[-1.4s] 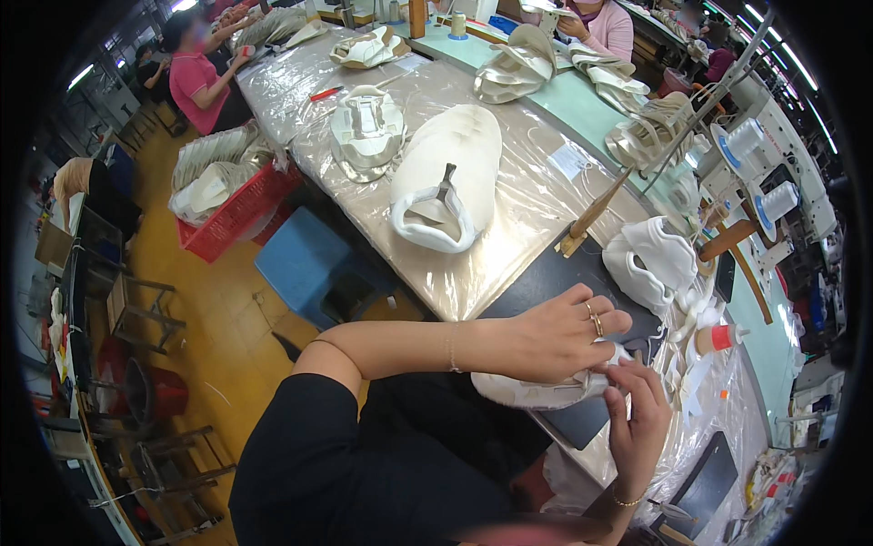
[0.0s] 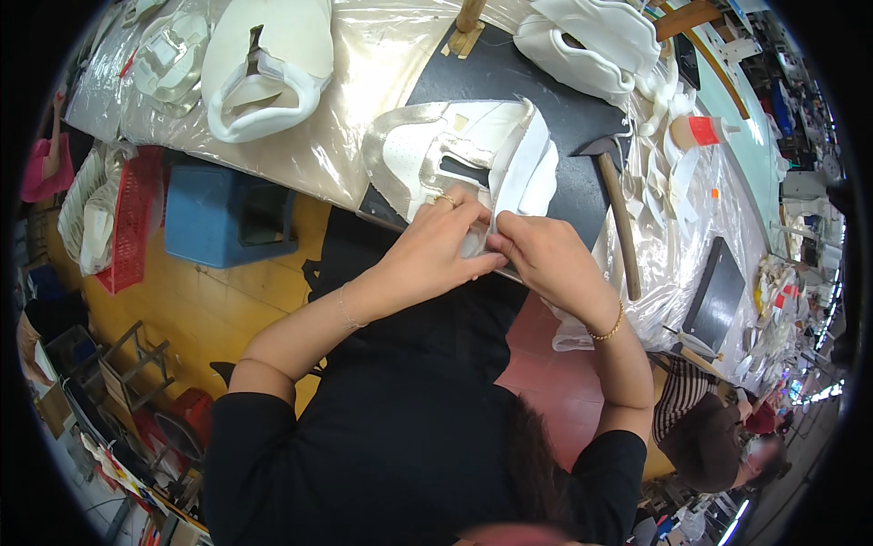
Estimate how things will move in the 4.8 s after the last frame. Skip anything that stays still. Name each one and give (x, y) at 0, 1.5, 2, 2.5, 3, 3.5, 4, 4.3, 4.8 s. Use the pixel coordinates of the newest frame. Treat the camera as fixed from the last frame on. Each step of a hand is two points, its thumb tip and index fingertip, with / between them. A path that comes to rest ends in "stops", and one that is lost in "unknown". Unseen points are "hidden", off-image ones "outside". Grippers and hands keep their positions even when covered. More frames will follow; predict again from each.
white shoe upper: (457, 164) (428, 231) (468, 176) (445, 175) (462, 202) (452, 216) (474, 199) (437, 183) (435, 173)
white fabric heel strip: (518, 171) (519, 216) (537, 210) (526, 206) (559, 247) (530, 266) (530, 223) (505, 205) (509, 194)
left hand: (491, 258)/(483, 222) (528, 334)/(500, 324) (533, 278)/(499, 269) (515, 296)/(472, 268) (510, 355)/(476, 341) (500, 349)/(472, 324) (511, 263)/(456, 278) (498, 262)/(457, 265) (479, 257)/(459, 256)
right hand: (491, 242)/(502, 232) (525, 319)/(558, 332) (554, 233)/(545, 298) (500, 265)/(505, 284) (503, 363)/(535, 357) (532, 341)/(542, 355) (525, 268)/(525, 307) (525, 280)/(551, 290) (482, 259)/(508, 264)

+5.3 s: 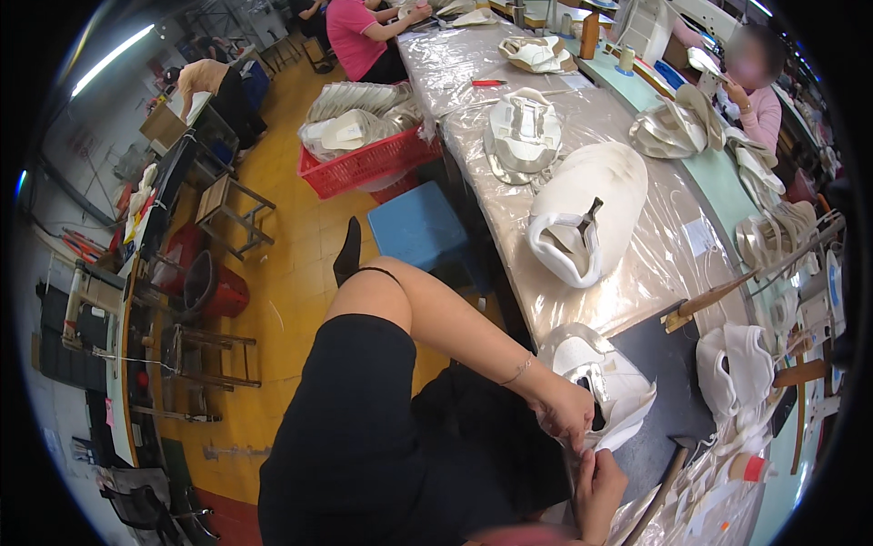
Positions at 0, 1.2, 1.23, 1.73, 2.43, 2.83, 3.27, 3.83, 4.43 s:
white shoe upper: (597, 382) (623, 388) (621, 389) (604, 392) (593, 406) (586, 416) (649, 388) (615, 392) (617, 384)
white fabric heel strip: (626, 423) (632, 438) (632, 439) (616, 447) (623, 467) (617, 482) (650, 454) (618, 445) (631, 443)
left hand: (574, 453)/(570, 445) (577, 458)/(591, 431) (571, 462)/(585, 434) (562, 469)/(565, 452) (560, 516)/(548, 497) (546, 532)/(546, 507) (600, 464)/(604, 436) (587, 438)/(573, 419) (579, 438)/(587, 437)
right hand: (589, 451)/(590, 470) (596, 448)/(590, 468) (591, 446)/(586, 467) (557, 461)/(575, 481) (568, 510)/(563, 539) (551, 540)/outside (605, 476)/(597, 497) (582, 456)/(573, 477) (592, 455)/(580, 473)

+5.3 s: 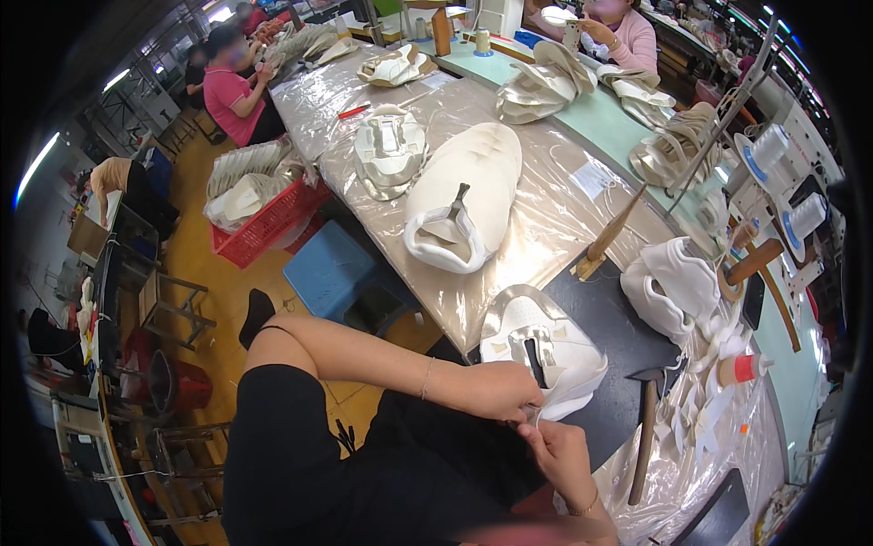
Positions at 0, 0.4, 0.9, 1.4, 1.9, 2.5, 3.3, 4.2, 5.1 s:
white shoe upper: (543, 349) (543, 352) (510, 400) (528, 405) (554, 394) (564, 370) (545, 388) (517, 405) (524, 411)
white fabric heel strip: (569, 400) (570, 406) (551, 450) (546, 472) (567, 436) (563, 420) (546, 441) (518, 483) (525, 501)
left hand: (516, 419)/(515, 412) (527, 431)/(520, 423) (505, 481)/(489, 474) (510, 483)/(494, 465) (543, 442)/(515, 432) (528, 422)/(527, 417) (516, 455)/(500, 447) (496, 467)/(473, 450) (492, 471)/(482, 454)
right hand: (517, 427)/(535, 446) (510, 443)/(544, 460) (503, 495)/(524, 505) (522, 514)/(550, 522) (564, 447)/(567, 495) (511, 440)/(532, 451) (514, 462)/(513, 477) (525, 500)/(532, 522) (538, 520)/(557, 528)

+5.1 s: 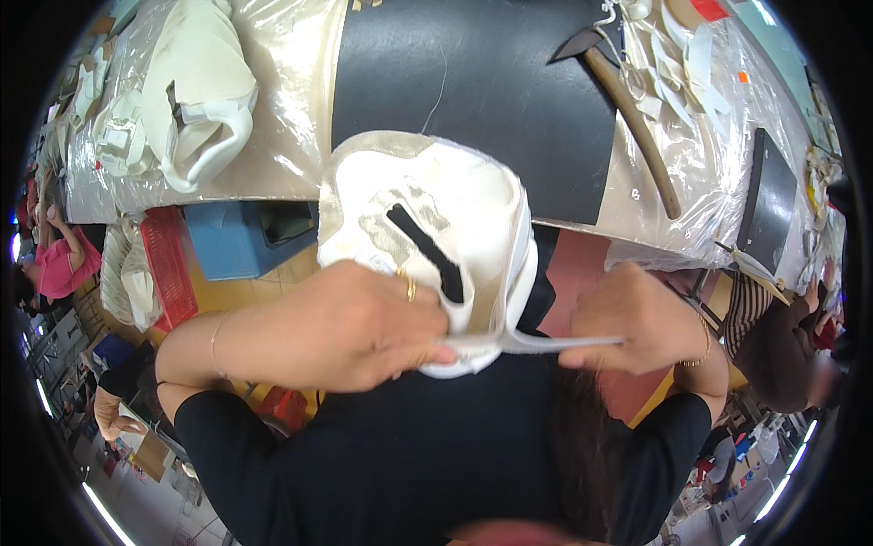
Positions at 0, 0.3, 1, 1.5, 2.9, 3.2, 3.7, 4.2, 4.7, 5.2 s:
white shoe upper: (426, 232) (430, 124) (428, 117) (419, 101) (397, 107) (385, 150) (344, 243) (367, 230) (408, 50) (380, 99)
white fabric heel strip: (529, 339) (526, 216) (489, 191) (493, 194) (494, 138) (503, 171) (517, 311) (567, 331) (531, 123) (489, 134)
left hand: (444, 357)/(417, 342) (458, 237)/(426, 208) (424, 173)/(410, 163) (455, 191)/(443, 194) (489, 185)/(473, 179) (485, 216)/(472, 226) (492, 396)/(452, 365) (499, 395)/(448, 357) (483, 174)/(463, 166) (461, 163)/(461, 169)
right hand: (560, 364)/(596, 344) (542, 268)/(560, 270) (492, 259)/(510, 247) (482, 241)/(499, 229) (483, 176)/(515, 177) (483, 225)/(545, 207) (504, 366)/(565, 350) (557, 382)/(620, 362) (513, 188)/(564, 188) (477, 181)/(519, 171)

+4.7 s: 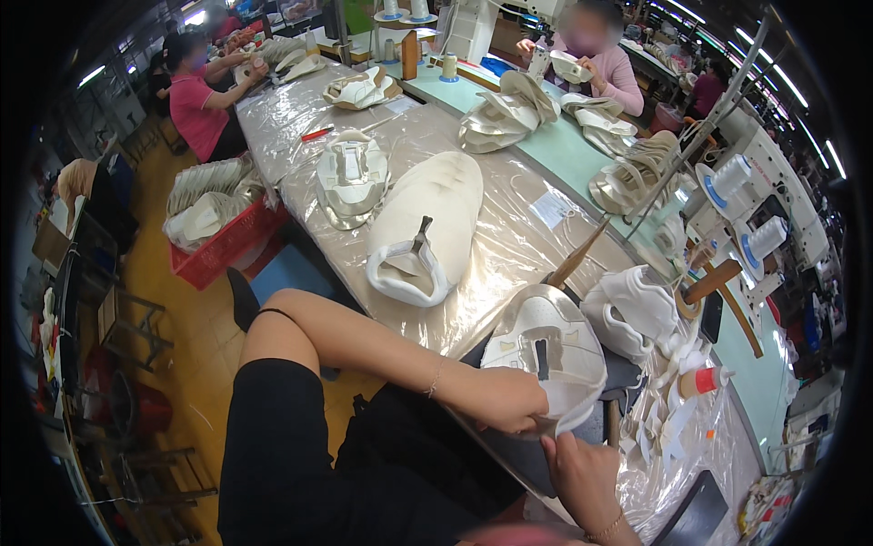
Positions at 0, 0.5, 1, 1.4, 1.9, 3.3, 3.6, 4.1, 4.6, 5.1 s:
white shoe upper: (546, 352) (504, 358) (502, 365) (504, 362) (509, 368) (524, 411) (523, 410) (513, 399) (484, 445) (466, 456)
white fabric heel strip: (569, 420) (540, 416) (555, 411) (553, 410) (552, 430) (586, 452) (587, 454) (548, 448) (514, 495) (519, 531)
left hand: (530, 431)/(520, 423) (512, 421)/(507, 424) (533, 428)/(535, 423) (531, 437)/(538, 426) (529, 446)/(535, 432) (540, 423)/(516, 416) (521, 419)/(515, 385) (536, 437)/(524, 425) (485, 500)/(482, 475) (423, 500)/(422, 489)
right hand: (539, 446)/(563, 458) (516, 435)/(539, 443) (547, 437)/(551, 433) (538, 418)/(555, 427) (527, 436)/(543, 449) (589, 425)/(593, 443) (578, 425)/(586, 437) (540, 464)/(564, 463) (503, 509)/(530, 503) (558, 539)/(577, 533)

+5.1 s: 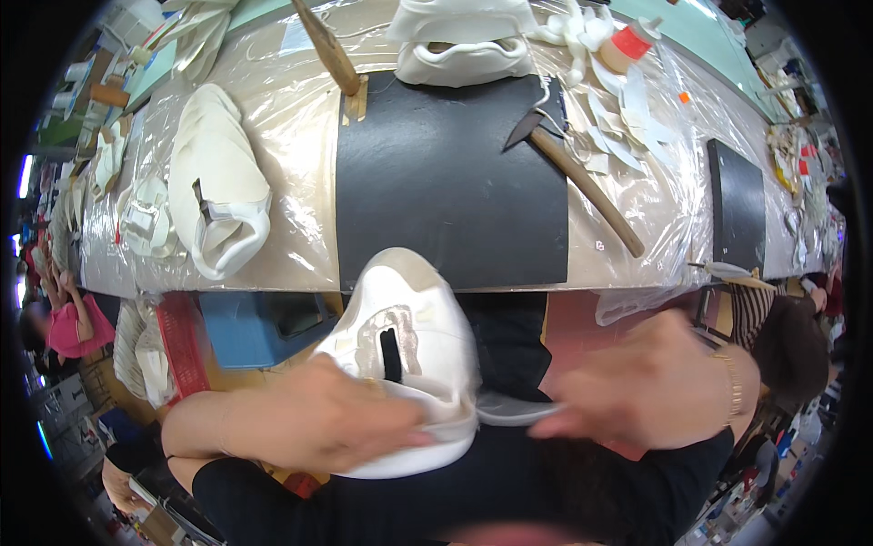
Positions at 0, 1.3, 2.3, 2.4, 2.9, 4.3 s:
white shoe upper: (398, 362) (358, 220) (216, 233) (227, 231) (239, 232) (238, 240)
white shoe upper: (462, 25) (462, 25) (462, 25) (462, 25) (462, 25) (466, 196)
left hand: (395, 448)/(386, 436) (284, 239)/(320, 207) (255, 299)/(264, 275) (260, 288)/(270, 262) (254, 307)/(269, 280) (391, 235)/(379, 172)
right hand: (577, 393)/(605, 357) (521, 214)/(519, 189) (236, 157)/(235, 115) (253, 168)/(253, 126) (394, 101)/(381, 72) (554, 214)/(560, 97)

